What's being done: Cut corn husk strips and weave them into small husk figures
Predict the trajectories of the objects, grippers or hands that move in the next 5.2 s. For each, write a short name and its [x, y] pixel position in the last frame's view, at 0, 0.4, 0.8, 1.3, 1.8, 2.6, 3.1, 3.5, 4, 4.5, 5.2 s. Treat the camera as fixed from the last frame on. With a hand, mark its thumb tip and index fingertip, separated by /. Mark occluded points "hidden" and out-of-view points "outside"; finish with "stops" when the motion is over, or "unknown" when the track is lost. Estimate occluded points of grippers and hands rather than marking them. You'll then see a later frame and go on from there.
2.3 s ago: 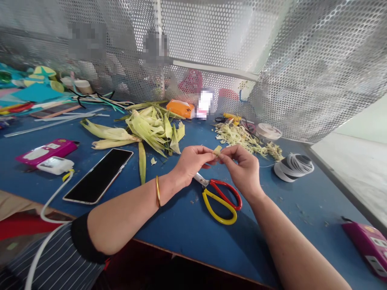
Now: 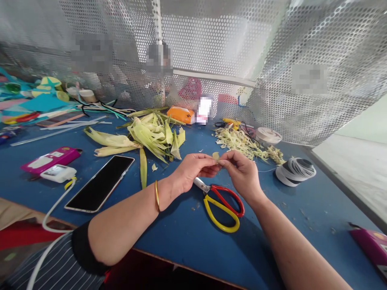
left hand: [219, 162]/[218, 165] [219, 161]/[219, 162] [220, 161]/[219, 162] [217, 160]/[218, 163] [217, 161]/[219, 162] [217, 160]/[217, 162] [219, 164]/[220, 164] [216, 160]/[218, 162] [217, 161]/[219, 165] [214, 150]/[211, 157] [219, 157]/[217, 162]

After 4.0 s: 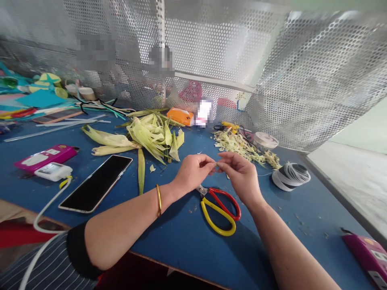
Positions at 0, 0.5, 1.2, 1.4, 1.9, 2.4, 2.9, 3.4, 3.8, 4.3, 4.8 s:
red and yellow handled scissors: [216, 207] [216, 207] [216, 207] [216, 207] [216, 207] [216, 207] [214, 206] [214, 205] [233, 181] [230, 185] [231, 187]
small folded corn husk piece: [216, 164] [211, 155] [218, 162] [217, 162] [214, 160] [218, 159] [211, 155] [209, 153] [205, 147] [204, 149] [204, 150]
left hand: [215, 164]/[217, 168] [213, 153]/[209, 159] [218, 160]/[215, 165] [217, 161]/[215, 163] [216, 157]/[211, 163] [222, 162]/[220, 162] [217, 158]/[211, 158] [213, 153]/[209, 155] [208, 147]/[205, 148] [210, 151]/[208, 151] [210, 152]/[207, 153]
right hand: [219, 163]/[218, 160] [221, 157]/[222, 163] [217, 164]/[218, 166] [219, 164]/[221, 165] [215, 160]/[214, 166] [218, 163]/[215, 167] [223, 197]/[219, 188] [224, 208]/[209, 188] [222, 183]/[225, 165] [219, 191]/[220, 171] [219, 189]/[219, 173]

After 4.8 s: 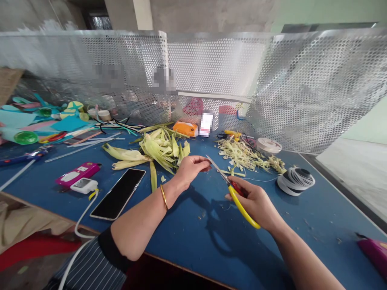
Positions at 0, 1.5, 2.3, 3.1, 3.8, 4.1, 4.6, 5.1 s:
red and yellow handled scissors: [236, 193] [221, 215] stops
small folded corn husk piece: [208, 160] [228, 184] hidden hidden hidden hidden hidden hidden
cross-shaped corn husk figure: [232, 172] [232, 172] [232, 174] [221, 167] [221, 165] [219, 165] [226, 170] [227, 174]
left hand: [214, 162]/[212, 163] [229, 187]/[229, 181] [222, 179]/[223, 173] [220, 166]/[221, 172] [221, 168]/[222, 161] [221, 168]/[222, 162] [228, 176]/[227, 170] [232, 178]/[230, 176]
right hand: [225, 195]/[224, 180] [229, 182]/[229, 188] [239, 175]/[239, 178] [219, 185]/[212, 183] [215, 189]/[211, 191] [226, 187]/[220, 189] [234, 171]/[233, 174] [230, 173]/[231, 176]

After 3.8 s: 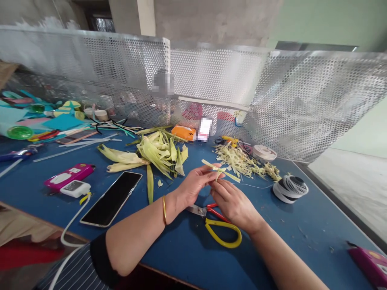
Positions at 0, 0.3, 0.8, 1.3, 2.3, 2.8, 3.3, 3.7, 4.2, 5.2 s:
cross-shaped corn husk figure: [220, 171] [218, 171] [226, 177] [226, 181] [223, 180] [226, 184] [225, 186] [225, 188] [223, 188] [220, 190]
left hand: [221, 174]/[221, 167] [221, 174]/[221, 168] [227, 183]/[226, 176] [231, 184]/[229, 182] [227, 184]/[224, 182] [230, 187]/[226, 186] [230, 185]/[224, 184] [230, 186]/[224, 185] [228, 184]/[222, 184] [227, 193]/[222, 187]
right hand: [214, 195]/[209, 197] [225, 194]/[220, 196] [233, 178]/[232, 181] [230, 179]/[231, 183] [227, 181]/[227, 183] [228, 181]/[232, 187] [228, 181]/[231, 186] [228, 182]/[234, 187] [230, 180]/[228, 175] [228, 190]/[227, 195]

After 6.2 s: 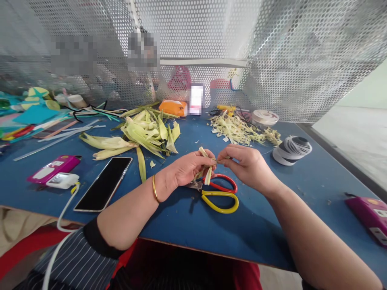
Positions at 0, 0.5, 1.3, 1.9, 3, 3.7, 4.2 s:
cross-shaped corn husk figure: [210, 164] [210, 166] [212, 167] [211, 165] [208, 158] [216, 163] [219, 164]
left hand: [218, 163]/[213, 160] [217, 160]/[216, 160] [220, 166]/[217, 166] [219, 162]/[216, 163] [210, 152]/[212, 156] [219, 161]/[222, 164] [224, 160]/[225, 162]
right hand: [222, 159]/[220, 165] [225, 158]/[216, 164] [220, 159]/[221, 166] [219, 158]/[223, 167] [239, 152]/[238, 150] [232, 172]/[231, 177] [226, 189]/[225, 190]

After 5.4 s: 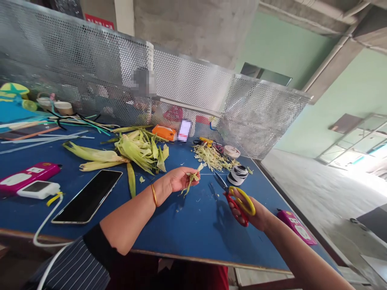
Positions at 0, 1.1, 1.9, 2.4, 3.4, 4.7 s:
red and yellow handled scissors: [236, 201] [231, 194] stops
cross-shaped corn husk figure: [193, 176] [195, 182] [198, 181] [198, 180] [192, 179] [199, 183]
left hand: [197, 173]/[197, 173] [202, 180]/[200, 182] [202, 180]/[201, 182] [201, 181]/[200, 182] [197, 175]/[196, 178] [202, 185]/[199, 184]
right hand: [231, 188]/[226, 195] [199, 176]/[199, 181] [201, 177]/[199, 180] [200, 176]/[201, 179] [197, 177]/[198, 184] [202, 178]/[201, 185]

